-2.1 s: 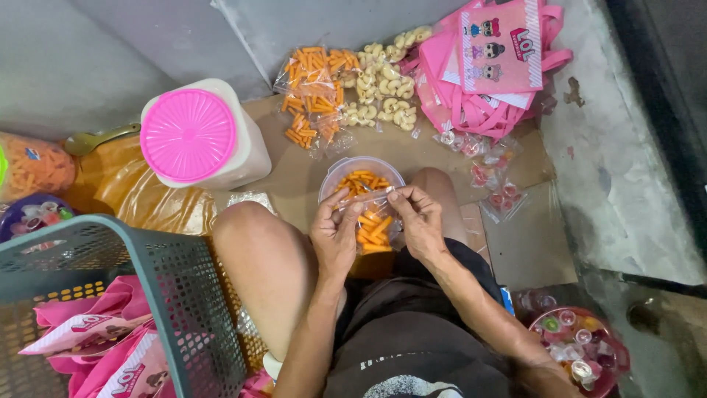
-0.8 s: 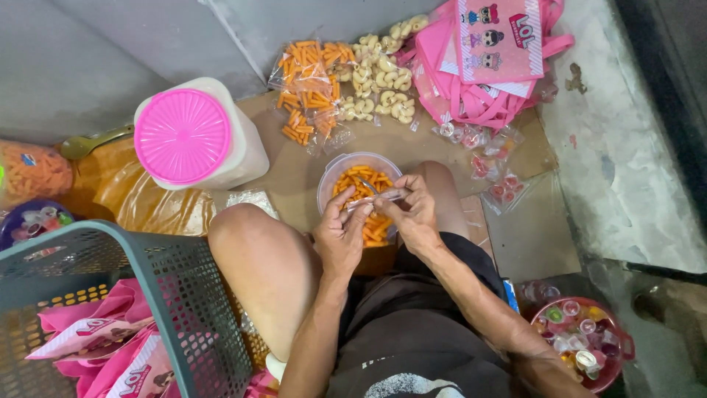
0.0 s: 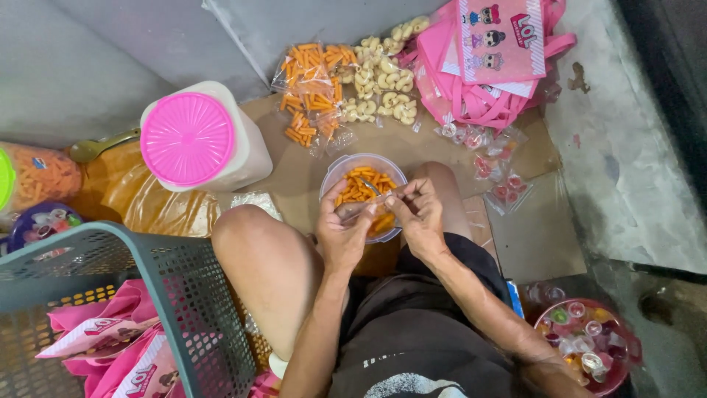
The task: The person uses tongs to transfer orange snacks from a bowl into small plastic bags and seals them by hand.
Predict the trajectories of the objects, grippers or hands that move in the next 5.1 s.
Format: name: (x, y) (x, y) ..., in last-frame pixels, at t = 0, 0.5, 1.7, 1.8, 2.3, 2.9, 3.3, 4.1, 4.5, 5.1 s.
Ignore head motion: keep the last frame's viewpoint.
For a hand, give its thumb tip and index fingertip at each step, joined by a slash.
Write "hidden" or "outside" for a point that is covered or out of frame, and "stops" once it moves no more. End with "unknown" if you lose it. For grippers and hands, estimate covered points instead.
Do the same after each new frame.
clear plastic bag of orange snacks: (377, 217) (382, 211) (376, 229) (374, 229) (384, 230) (386, 219) (312, 101) stops
metal tongs: (370, 186) (370, 186) (370, 186) (370, 186) (370, 186) (370, 186) (370, 186) (358, 190) stops
left hand: (375, 208)/(343, 180) (359, 206)/(331, 180) (360, 205)/(364, 211) (356, 205)/(359, 211) (369, 200)/(371, 208) (313, 202)/(325, 194) (205, 214)/(202, 204) (293, 239)/(295, 252) (267, 230)/(238, 240) (259, 240)/(246, 245)
right hand: (393, 198)/(406, 193) (410, 188)/(426, 186) (390, 216)/(396, 207) (392, 215)/(401, 204) (406, 191)/(416, 191) (386, 197)/(387, 196) (349, 131)/(371, 121) (377, 228)/(371, 205) (381, 226)/(376, 196) (387, 218)/(375, 197)

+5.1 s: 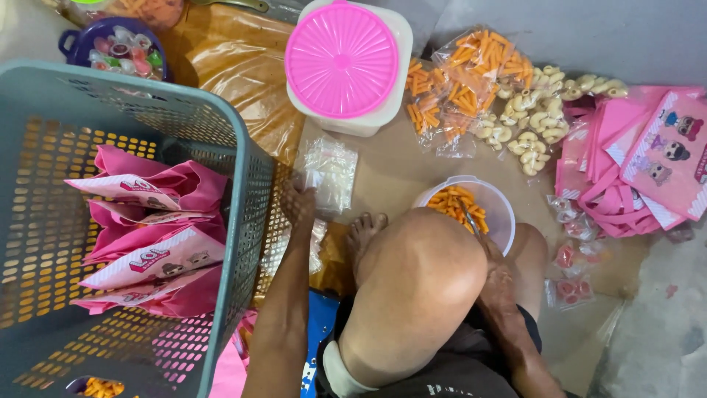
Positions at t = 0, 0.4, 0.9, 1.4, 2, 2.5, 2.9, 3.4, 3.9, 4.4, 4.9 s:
metal tongs: (475, 227) (481, 246) (424, 230) (408, 231) (382, 216) (364, 197) (362, 200) (364, 206) (534, 200) (680, 261) (632, 273)
empty clear plastic bag: hidden hidden hidden (326, 171) (327, 172) (326, 172) (326, 172) (271, 170) (410, 192) (527, 236) (497, 210)
left hand: (312, 188)/(297, 184) (310, 186)/(309, 186) (310, 187)/(308, 189) (350, 208)/(343, 195) (339, 199)/(335, 193) (341, 201)/(335, 193) (339, 197)/(335, 191) (267, 170)/(267, 168) (404, 152)/(402, 148) (562, 255)/(549, 222) (530, 212)/(520, 206)
right hand: (471, 260)/(472, 233) (488, 275)/(500, 251) (434, 261)/(437, 236) (409, 256)/(416, 233) (384, 236)/(385, 219) (368, 215)/(368, 207) (368, 217)/(369, 206) (367, 222)/(367, 212) (476, 227)/(473, 217) (542, 257)/(565, 250) (608, 303)/(563, 281)

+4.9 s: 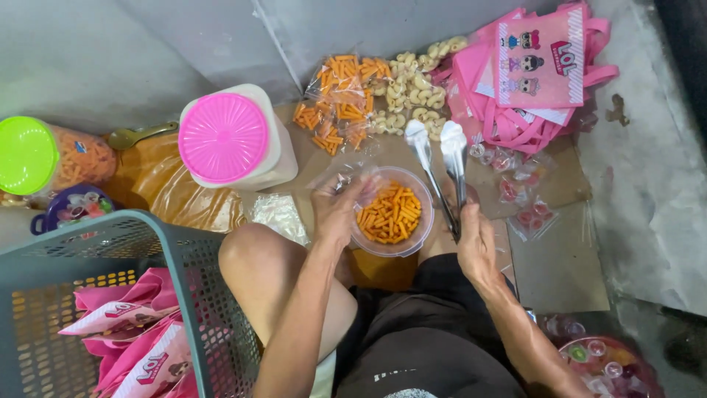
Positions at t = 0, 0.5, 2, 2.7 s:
metal tongs: (444, 177) (407, 205) (409, 202) (409, 215)
empty clear plastic bag: (348, 182) (362, 169) (317, 175) (315, 177)
left hand: (369, 171)/(365, 170) (391, 178)/(381, 173) (322, 158)/(328, 160) (305, 163)/(328, 163)
right hand: (477, 209)/(451, 210) (423, 235)/(429, 211) (426, 206)/(426, 205) (418, 233)/(423, 214)

